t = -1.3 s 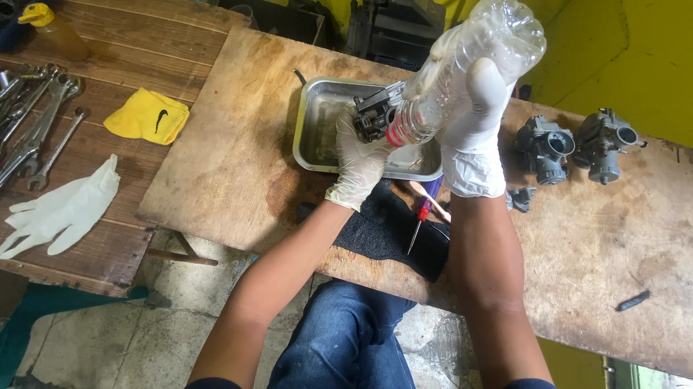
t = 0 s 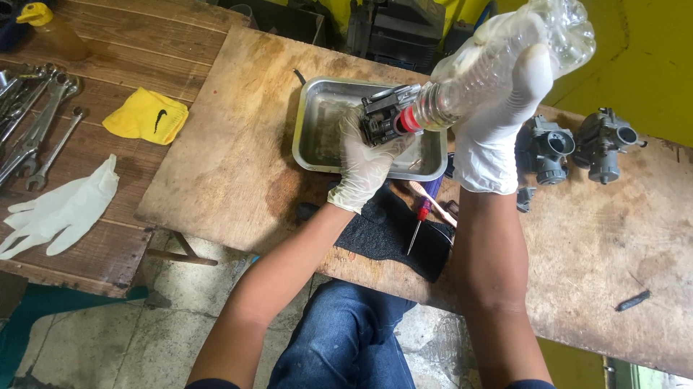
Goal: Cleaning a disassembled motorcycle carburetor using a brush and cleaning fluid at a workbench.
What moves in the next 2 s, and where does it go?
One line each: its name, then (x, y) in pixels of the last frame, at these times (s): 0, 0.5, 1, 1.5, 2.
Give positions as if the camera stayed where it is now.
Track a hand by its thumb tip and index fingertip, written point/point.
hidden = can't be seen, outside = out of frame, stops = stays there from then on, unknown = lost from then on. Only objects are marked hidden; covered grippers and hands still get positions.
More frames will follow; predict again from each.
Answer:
left hand: (364, 107)/(379, 98) (368, 111)/(385, 101) (382, 119)/(388, 103) (416, 142)/(391, 105) (415, 140)/(392, 111)
right hand: (529, 58)/(507, 28) (521, 64)/(558, 19) (519, 69)/(549, 20) (528, 65)/(566, 17) (532, 65)/(554, 23)

